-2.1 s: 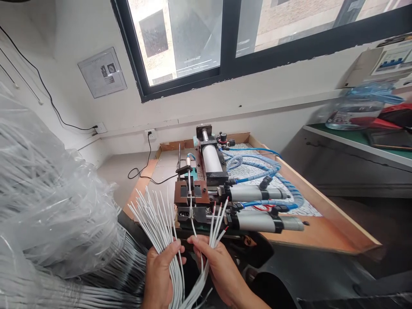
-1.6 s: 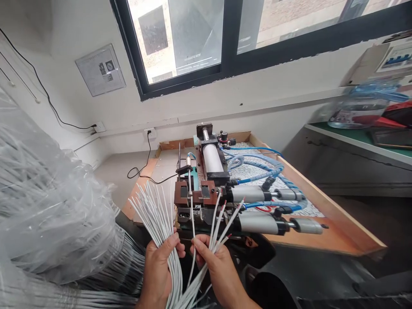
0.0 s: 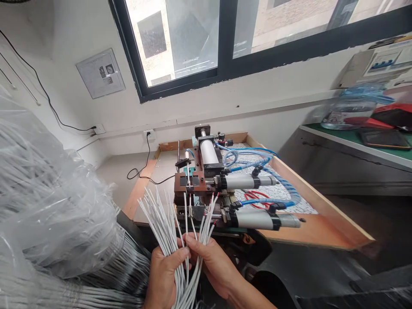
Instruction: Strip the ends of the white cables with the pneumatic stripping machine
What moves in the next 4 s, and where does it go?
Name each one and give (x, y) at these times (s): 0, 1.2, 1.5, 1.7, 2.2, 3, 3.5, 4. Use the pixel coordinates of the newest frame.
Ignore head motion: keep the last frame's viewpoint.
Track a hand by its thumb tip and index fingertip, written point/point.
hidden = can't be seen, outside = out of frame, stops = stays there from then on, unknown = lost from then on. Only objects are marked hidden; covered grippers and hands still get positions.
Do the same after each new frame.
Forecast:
bundle of white cables: (167, 240) (165, 230) (166, 231) (169, 233) (163, 236) (159, 222) (160, 214) (160, 213)
bunch of stripped white cables: (204, 237) (212, 229) (206, 227) (214, 231) (214, 236) (213, 232) (215, 228) (211, 225)
left hand: (187, 248)/(186, 244) (177, 231)/(175, 228) (182, 234)/(181, 231) (185, 239)/(183, 235) (177, 237)/(173, 234) (175, 220)/(172, 217) (177, 212)/(172, 210) (176, 212)/(171, 210)
right hand: (189, 234)/(184, 246) (194, 224)/(196, 232) (188, 225)/(186, 233) (192, 228)/(191, 237) (195, 234)/(193, 239) (194, 229)/(190, 234) (196, 219)/(197, 221) (193, 217)/(194, 222)

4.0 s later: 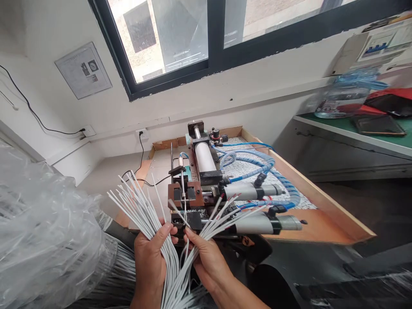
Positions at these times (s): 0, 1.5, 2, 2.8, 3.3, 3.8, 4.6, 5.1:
bundle of white cables: (151, 227) (149, 231) (149, 224) (163, 268) outside outside (148, 274) (145, 230)
bunch of stripped white cables: (207, 233) (216, 244) (215, 235) (234, 297) hidden hidden hidden hidden
single white cable: hidden hidden hidden (186, 279) outside outside (181, 303) (190, 236)
left hand: (169, 223)/(164, 220) (165, 225)/(161, 221) (165, 222)/(161, 218) (188, 274)/(185, 268) outside outside (167, 270)/(169, 272) (157, 225)/(159, 222)
right hand: (187, 227)/(189, 232) (192, 241)/(191, 244) (191, 235)/(192, 241) (235, 286)/(237, 254) outside outside outside (190, 232)/(186, 237)

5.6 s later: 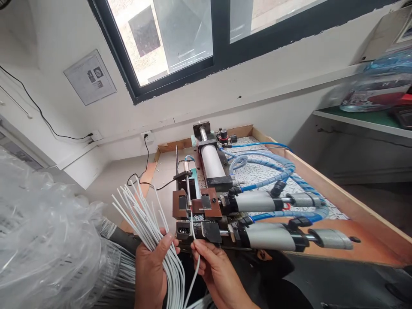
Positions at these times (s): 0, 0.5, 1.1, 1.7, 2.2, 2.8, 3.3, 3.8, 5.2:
bundle of white cables: (153, 239) (161, 253) (160, 257) (160, 253) (160, 253) (166, 279) (163, 275) (160, 270) (166, 248)
single white cable: (194, 239) (208, 260) (219, 272) hidden hidden hidden hidden hidden hidden
small bunch of stripped white cables: hidden hidden hidden (217, 257) (211, 252) (215, 272) (221, 276) (207, 290) (199, 257)
left hand: (172, 233)/(167, 232) (180, 252)/(180, 253) (179, 255)/(178, 254) (173, 248)/(175, 245) (179, 254)/(176, 251) (191, 286)/(186, 281) (180, 276)/(177, 274) (177, 272)/(174, 269) (183, 247)/(185, 244)
right hand: (196, 240)/(193, 249) (192, 260)/(190, 272) (191, 267)/(188, 269) (196, 253)/(197, 269) (194, 244)/(195, 258) (195, 254)/(189, 262) (195, 269)/(192, 280) (208, 302)/(206, 300) (187, 261)/(186, 271)

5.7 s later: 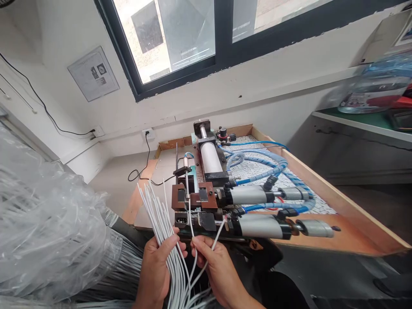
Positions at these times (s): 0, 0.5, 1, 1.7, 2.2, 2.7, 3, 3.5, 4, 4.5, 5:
bundle of white cables: (164, 235) (163, 238) (162, 241) (162, 247) (163, 247) (154, 227) (155, 227) (156, 251) (154, 283) (165, 263) (157, 261)
small bunch of stripped white cables: (214, 244) (209, 248) (212, 243) (214, 254) (206, 262) (210, 239) (206, 239) (202, 278) outside (200, 308) (191, 294)
left hand: (177, 235)/(177, 230) (177, 237)/(179, 239) (178, 240)/(177, 238) (177, 247)/(176, 246) (176, 246)/(178, 244) (167, 221)/(168, 226) (170, 223)/(170, 229) (171, 250)/(176, 245) (173, 287)/(175, 271) (181, 267)/(181, 261) (178, 265)/(176, 264)
right hand: (195, 236)/(192, 250) (189, 245)/(185, 256) (192, 234)/(191, 246) (194, 246)/(190, 258) (183, 259)/(181, 267) (192, 226)/(191, 231) (189, 228)/(188, 232) (184, 281)/(186, 297) outside outside (186, 301)/outside

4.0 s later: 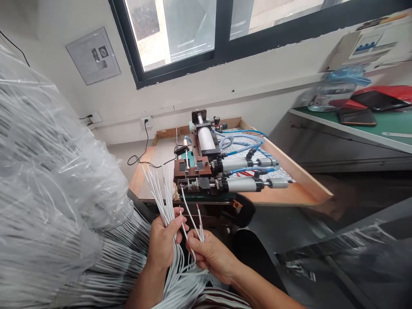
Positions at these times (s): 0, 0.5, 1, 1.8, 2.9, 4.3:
bundle of white cables: (168, 216) (174, 206) (168, 205) (159, 193) (175, 202) (164, 181)
small bunch of stripped white cables: (200, 235) (201, 228) (194, 224) (207, 199) (205, 208) (207, 195)
left hand: (182, 216)/(182, 209) (187, 206)/(187, 204) (185, 206)/(182, 207) (173, 189)/(170, 189) (193, 207)/(187, 206) (173, 176)/(174, 179)
right hand: (190, 237)/(192, 247) (195, 233)/(195, 239) (191, 225)/(191, 238) (196, 193)/(190, 199) (191, 197)/(195, 208) (194, 186)/(190, 194)

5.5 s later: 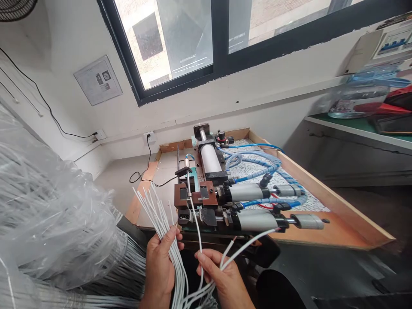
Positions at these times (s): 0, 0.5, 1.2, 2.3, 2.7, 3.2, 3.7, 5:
bundle of white cables: (163, 232) (163, 232) (168, 230) (164, 224) (164, 224) (170, 240) (170, 243) (170, 236)
small bunch of stripped white cables: (222, 264) (217, 255) (215, 245) (212, 244) (210, 237) (214, 246) (208, 245) (210, 246)
left hand: (174, 229)/(176, 229) (174, 228)/(176, 230) (177, 230)/(180, 229) (171, 220)/(174, 218) (177, 221)/(175, 219) (182, 240)/(184, 241) (185, 245)/(184, 246) (182, 236)/(183, 233)
right hand: (199, 253)/(195, 260) (193, 246)/(191, 256) (196, 235)/(195, 244) (194, 236)/(192, 244) (196, 231)/(196, 241) (196, 237)/(194, 249) (190, 239)/(186, 245) (192, 239)/(191, 245)

